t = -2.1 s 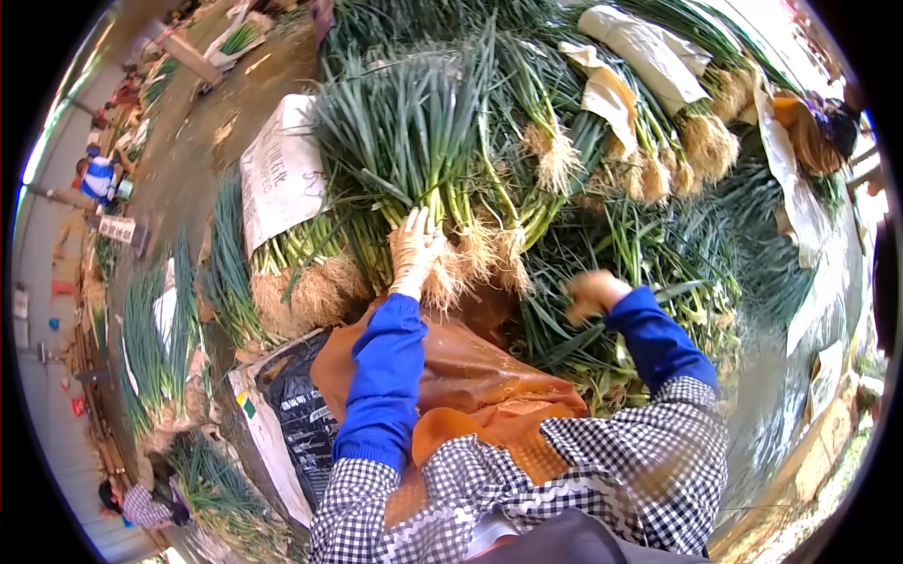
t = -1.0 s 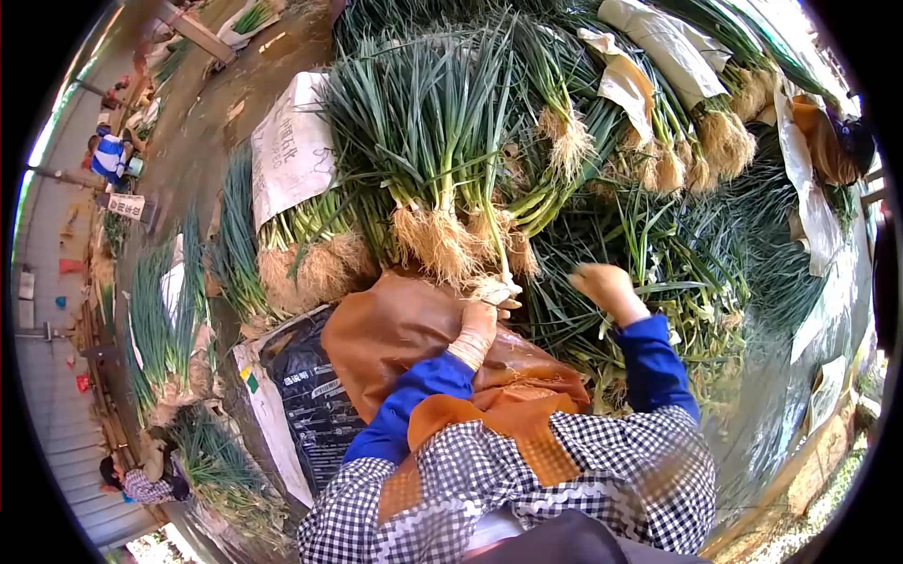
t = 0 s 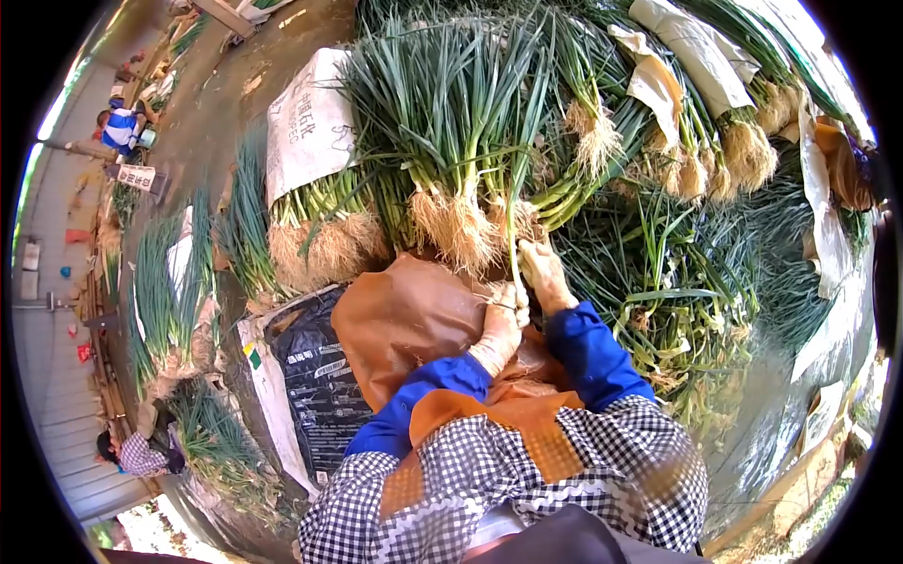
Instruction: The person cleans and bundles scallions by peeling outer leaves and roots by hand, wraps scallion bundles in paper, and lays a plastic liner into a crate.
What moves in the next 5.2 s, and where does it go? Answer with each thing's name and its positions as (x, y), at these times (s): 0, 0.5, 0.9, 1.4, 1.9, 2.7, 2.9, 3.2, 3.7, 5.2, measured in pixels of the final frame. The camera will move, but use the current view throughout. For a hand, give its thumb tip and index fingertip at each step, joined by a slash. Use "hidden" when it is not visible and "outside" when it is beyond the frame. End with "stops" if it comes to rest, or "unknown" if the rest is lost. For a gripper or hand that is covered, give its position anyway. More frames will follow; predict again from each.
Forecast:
bunch of scallions: (512, 219) (521, 216) (518, 213) (513, 212) (487, 162) (530, 209) (534, 219) (535, 216) (532, 210) (542, 220)
left hand: (513, 284)/(517, 291) (523, 288)/(527, 296) (515, 278)/(526, 279) (494, 265)/(496, 273) (491, 230)/(502, 220) (542, 278)/(535, 274) (538, 275)/(531, 274) (534, 273)/(539, 271) (522, 268)/(540, 280) (523, 279)/(533, 274)
right hand: (525, 248)/(521, 254) (530, 222)/(516, 226) (640, 310)/(653, 298) (542, 357)/(546, 355) (583, 123)/(594, 120) (539, 225)/(558, 234) (567, 225)/(551, 240) (544, 234)/(555, 249) (541, 216)/(530, 225) (545, 255)/(535, 245)

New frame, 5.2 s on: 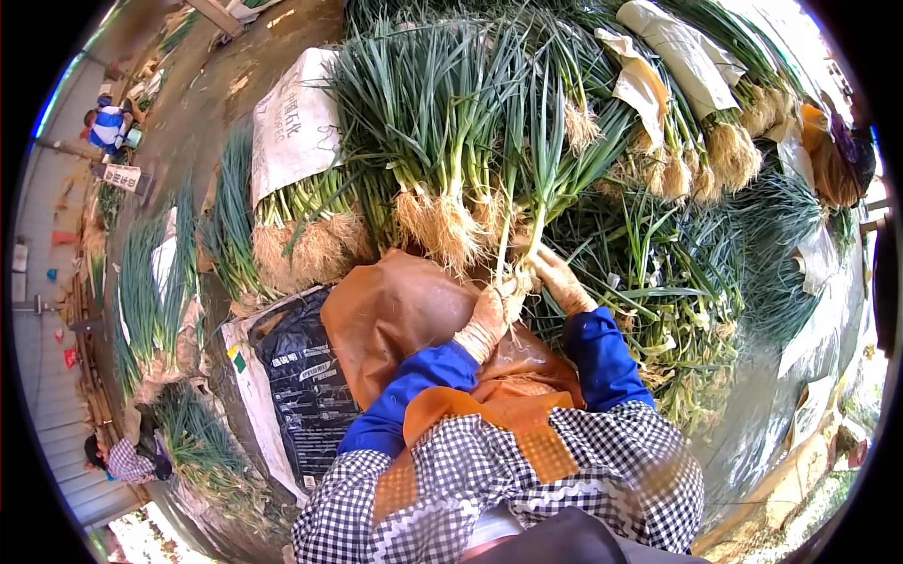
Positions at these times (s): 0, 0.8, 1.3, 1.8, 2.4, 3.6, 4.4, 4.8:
bunch of scallions: (528, 219) (540, 256) (542, 216) (423, 186) (500, 197) (486, 218) (478, 217) (467, 221)
left hand: (509, 278)/(519, 273) (508, 281)/(523, 277) (538, 298)/(546, 281) (460, 244)/(460, 235) (550, 268)/(553, 259) (495, 277)/(510, 277) (523, 323)/(515, 293) (490, 287)/(498, 287)
right hand: (531, 254)/(520, 243) (619, 334)/(622, 325) (533, 260)/(528, 251) (570, 171)/(574, 177) (562, 262)/(560, 264) (579, 317)/(579, 327) (495, 256)/(508, 264) (513, 271)/(522, 286)

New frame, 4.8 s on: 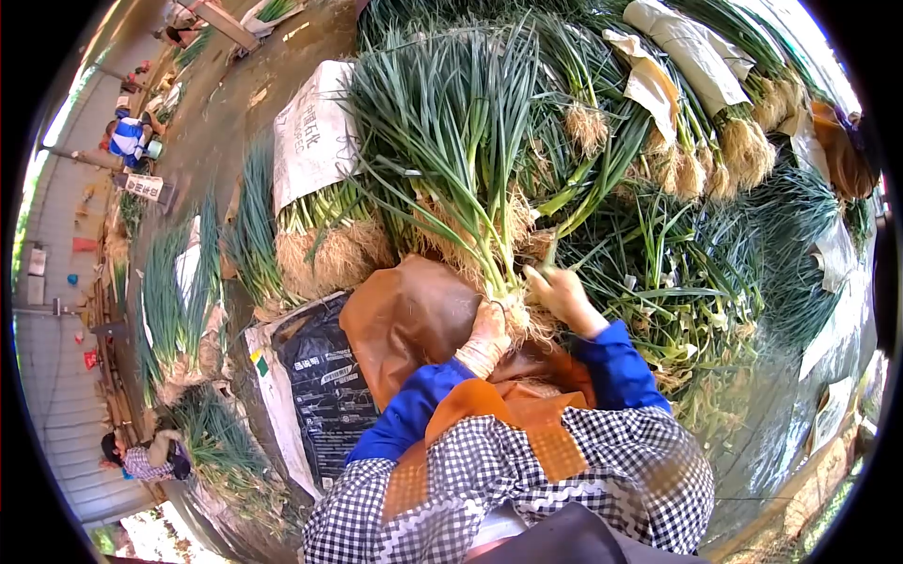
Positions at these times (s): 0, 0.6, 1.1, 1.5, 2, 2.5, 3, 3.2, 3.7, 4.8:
bunch of scallions: (483, 226) (485, 219) (483, 221) (462, 202) (488, 223) (482, 218) (473, 219) (479, 222) (478, 228) (483, 218)
left hand: (506, 291)/(513, 290) (510, 294)/(518, 291) (500, 284)/(514, 286) (492, 281)/(501, 268) (550, 295)/(548, 290) (528, 287)/(536, 279) (513, 291)/(522, 281) (518, 295)/(526, 283) (528, 302)/(531, 290) (514, 284)/(521, 274)
right hand: (528, 274)/(538, 289) (511, 236)/(505, 232) (591, 285)/(606, 288) (570, 211)/(570, 214) (566, 268)/(576, 277) (633, 283)/(642, 282) (537, 205)/(539, 207) (560, 207)/(548, 211) (549, 275)/(561, 289) (578, 246)/(572, 255)

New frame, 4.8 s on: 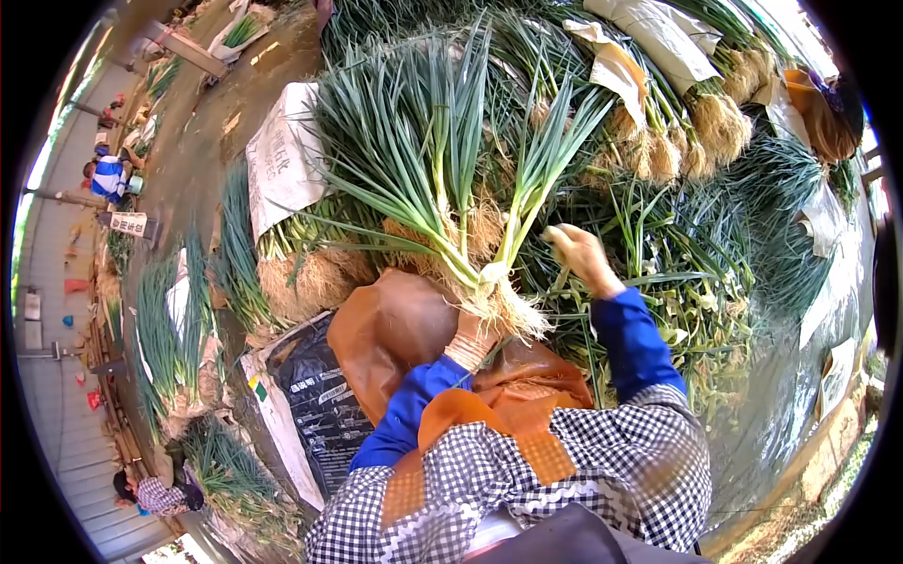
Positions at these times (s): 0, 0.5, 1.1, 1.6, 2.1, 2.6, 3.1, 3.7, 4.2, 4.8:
left hand: (493, 288)/(499, 278) (494, 291)/(498, 281) (494, 290)/(498, 275) (492, 291)/(496, 277) (485, 294)/(488, 281) (506, 287)/(498, 281) (497, 286)/(496, 282) (494, 290)/(492, 276) (526, 305)/(534, 291) (512, 285)/(513, 283)
right hand: (552, 244)/(547, 253) (501, 232)/(498, 236) (518, 202)/(495, 210) (548, 295)/(553, 286) (518, 268)/(520, 283) (509, 285)/(506, 243) (538, 304)/(531, 277) (529, 363)/(531, 368) (535, 277)/(529, 267) (580, 244)/(563, 249)

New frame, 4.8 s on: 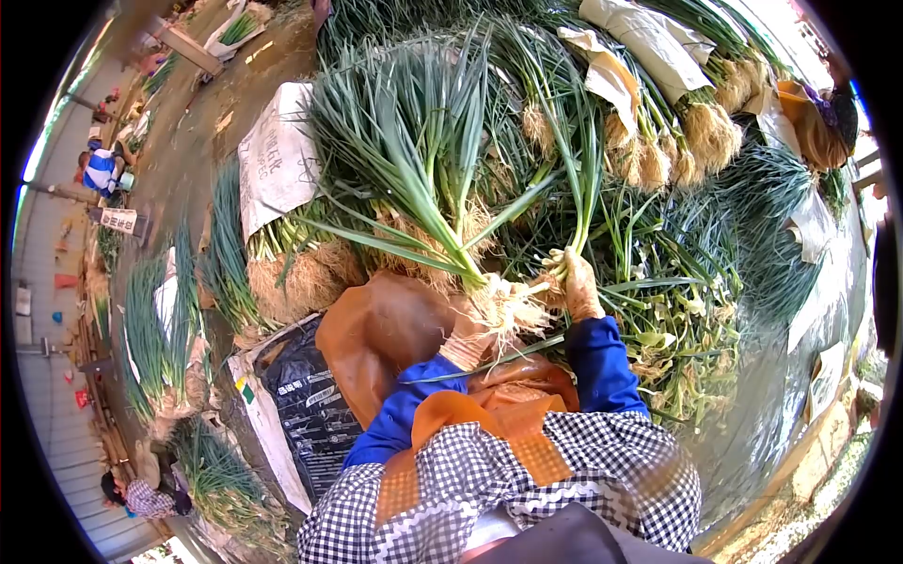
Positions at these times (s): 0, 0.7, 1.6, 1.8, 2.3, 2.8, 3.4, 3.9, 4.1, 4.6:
bunch of scallions: (444, 230) (441, 228) (448, 233) (443, 236) (437, 238) (440, 240) (433, 239) (431, 239) (429, 241) (447, 237)
left hand: (503, 287)/(504, 285) (474, 282)/(486, 272) (518, 302)/(522, 295) (506, 296)/(511, 288) (496, 303)/(504, 293) (495, 299)/(502, 290) (498, 299)/(503, 290) (495, 300)/(499, 291) (496, 300)/(499, 289) (511, 308)/(507, 292)
right hand: (570, 248)/(554, 253) (495, 249)/(494, 261) (535, 302)/(545, 304) (608, 299)/(618, 304) (514, 207)/(505, 221) (521, 222)/(507, 230) (583, 309)/(584, 320) (504, 298)/(513, 300) (569, 336)/(586, 334) (502, 277)/(511, 276)

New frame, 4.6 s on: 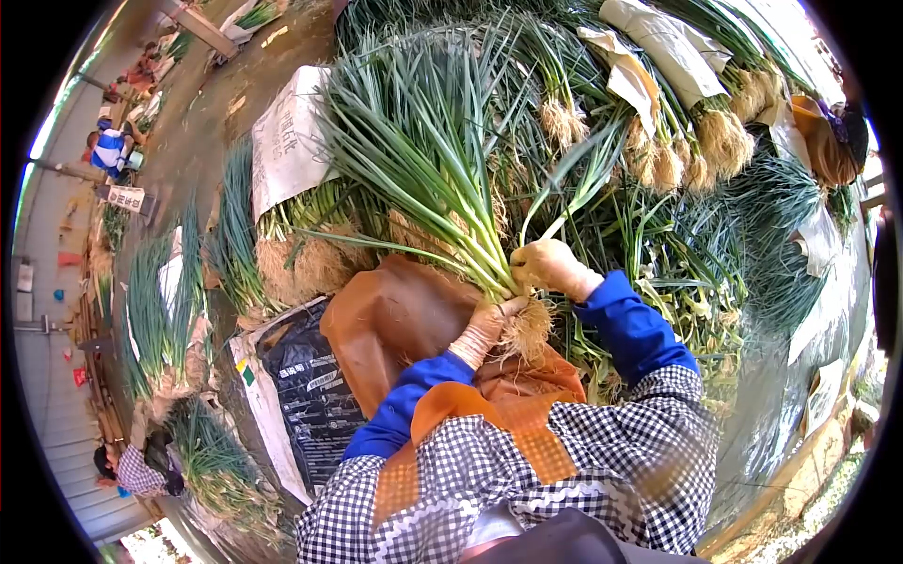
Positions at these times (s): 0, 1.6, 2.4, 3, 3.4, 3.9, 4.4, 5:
bunch of scallions: (463, 226) (339, 239) (343, 251) (351, 261) (365, 251) (363, 250) (377, 253) (379, 251)
left hand: (522, 300)/(520, 283) (373, 260)/(391, 239) (420, 286)/(417, 274) (427, 308)/(420, 296) (452, 280)/(460, 266) (461, 295)/(456, 277) (441, 284)/(442, 269) (440, 285)/(442, 261)
right hand: (516, 269)/(524, 268) (454, 273)/(458, 278) (400, 243)/(393, 249) (396, 209)/(398, 209) (396, 276)/(397, 251) (409, 296)/(396, 284) (512, 261)/(513, 259) (438, 262)/(442, 260)

